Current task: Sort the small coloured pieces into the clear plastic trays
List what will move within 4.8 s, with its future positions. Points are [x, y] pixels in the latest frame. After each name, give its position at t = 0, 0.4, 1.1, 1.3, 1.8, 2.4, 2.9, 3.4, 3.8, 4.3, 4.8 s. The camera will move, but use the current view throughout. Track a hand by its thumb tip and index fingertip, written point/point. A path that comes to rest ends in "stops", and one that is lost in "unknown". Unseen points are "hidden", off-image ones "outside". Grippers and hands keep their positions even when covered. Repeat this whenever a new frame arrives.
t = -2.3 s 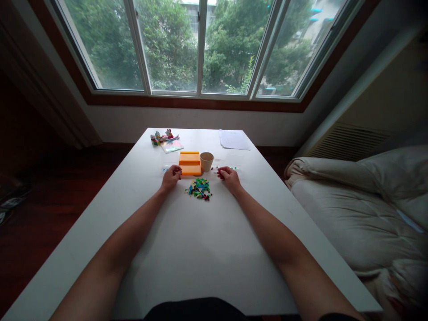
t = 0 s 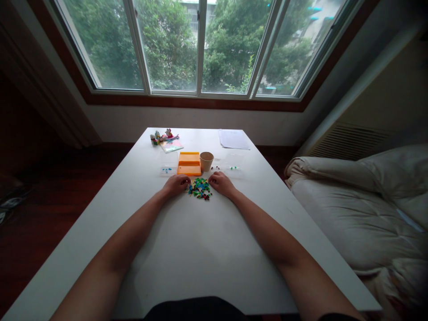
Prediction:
small blue piece: hidden hidden hidden [194, 176] [167, 167] [170, 168] hidden hidden hidden hidden hidden
small green piece: hidden hidden hidden [205, 178] [208, 181] [210, 181] [219, 170] [233, 164] hidden hidden hidden
left hand: [188, 183]/[191, 184] [190, 182]/[192, 182] [199, 182]/[199, 181] [191, 177]/[192, 177] [167, 168]/[166, 168] [171, 169]/[171, 169] [181, 174]/[182, 174] [184, 177]/[185, 177] stops
right hand: [211, 182]/[209, 183] [209, 180]/[208, 180] [202, 182]/[202, 181] [207, 179]/[205, 179] [210, 184]/[210, 184] [211, 181]/[211, 182] [222, 172]/[219, 170] [236, 166]/[232, 164] [214, 194]/[213, 193] [216, 188]/[214, 188] [219, 173]/[220, 171]

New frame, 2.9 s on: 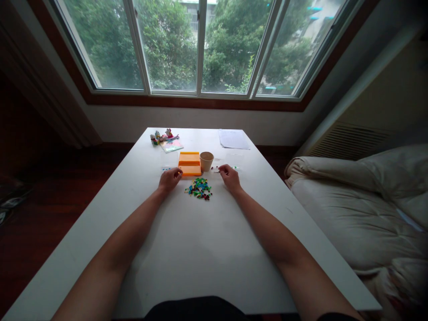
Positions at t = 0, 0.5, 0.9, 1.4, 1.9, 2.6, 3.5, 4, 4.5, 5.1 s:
small green piece: [219, 169] [233, 164] hidden hidden hidden hidden hidden hidden hidden hidden
right hand: [222, 171]/[219, 170] [236, 166]/[232, 164] [214, 194]/[213, 193] [216, 188]/[214, 188] [219, 173]/[220, 171] [219, 175]/[218, 169] [219, 175]/[218, 172] [220, 175]/[219, 172] [221, 174]/[219, 172] [215, 170]/[213, 165]

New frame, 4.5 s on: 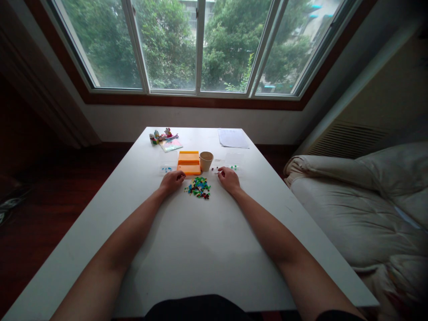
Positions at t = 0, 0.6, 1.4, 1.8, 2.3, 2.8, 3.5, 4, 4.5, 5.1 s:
left hand: [184, 177]/[185, 178] [183, 177]/[185, 178] [183, 177]/[185, 171] [183, 178]/[185, 172] [183, 178]/[185, 173] [183, 178]/[185, 173] [176, 171]/[177, 168] [176, 173]/[176, 168] [177, 173]/[179, 168] [178, 174]/[180, 170]
right hand: [220, 173]/[219, 171] [215, 170]/[213, 164] [210, 162]/[209, 162] [212, 164]/[209, 161] [218, 171]/[216, 170] [216, 171]/[214, 172] [231, 169]/[229, 168] [227, 170]/[226, 168] [223, 171]/[223, 167] [224, 171]/[221, 169]

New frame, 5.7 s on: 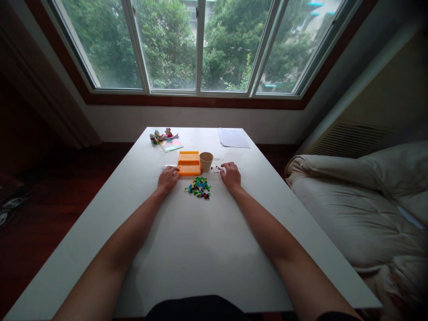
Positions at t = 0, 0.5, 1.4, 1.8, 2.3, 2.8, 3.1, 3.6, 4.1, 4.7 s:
small dark red piece: hidden [206, 196] [202, 194] [203, 189] [205, 170] [208, 159] hidden hidden hidden hidden
right hand: [223, 169]/[221, 167] [207, 183]/[207, 185] [206, 197]/[206, 196] [208, 192]/[206, 192] [206, 171]/[205, 168] [210, 162]/[208, 160] [203, 190]/[201, 191] [203, 194]/[201, 196] stops

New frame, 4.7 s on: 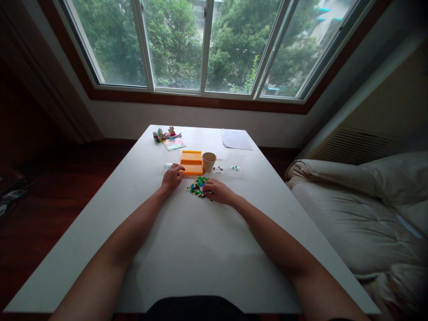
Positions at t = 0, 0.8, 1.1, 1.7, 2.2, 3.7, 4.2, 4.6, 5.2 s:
small brown piece: [205, 193] [206, 184] [214, 157] hidden hidden hidden hidden hidden hidden
left hand: [183, 173]/[186, 171] [183, 173]/[186, 171] [183, 173]/[186, 171] [187, 175]/[190, 174] [191, 177]/[193, 178] stops
right hand: [207, 194]/[205, 195] [207, 186]/[207, 186] [214, 160]/[213, 158] [210, 173]/[207, 173] [211, 180]/[209, 180] stops

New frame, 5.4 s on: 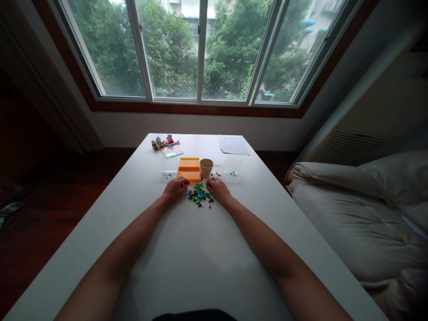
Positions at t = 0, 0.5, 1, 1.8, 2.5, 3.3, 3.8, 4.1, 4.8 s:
small green piece: [207, 185] [212, 177] [234, 170] stops
small yellow piece: hidden hidden hidden hidden [190, 186] [190, 182] [186, 177] [185, 175] hidden
left hand: [187, 185]/[189, 185] [186, 185]/[189, 185] [188, 186]/[191, 186] [189, 188]/[192, 187] [188, 187]/[190, 189] [186, 186]/[190, 187] [184, 180]/[187, 180] [184, 179]/[187, 178] [181, 179]/[186, 171]
right hand: [207, 186]/[207, 187] [214, 179]/[212, 181] [235, 171]/[234, 170] [220, 177]/[217, 176] stops

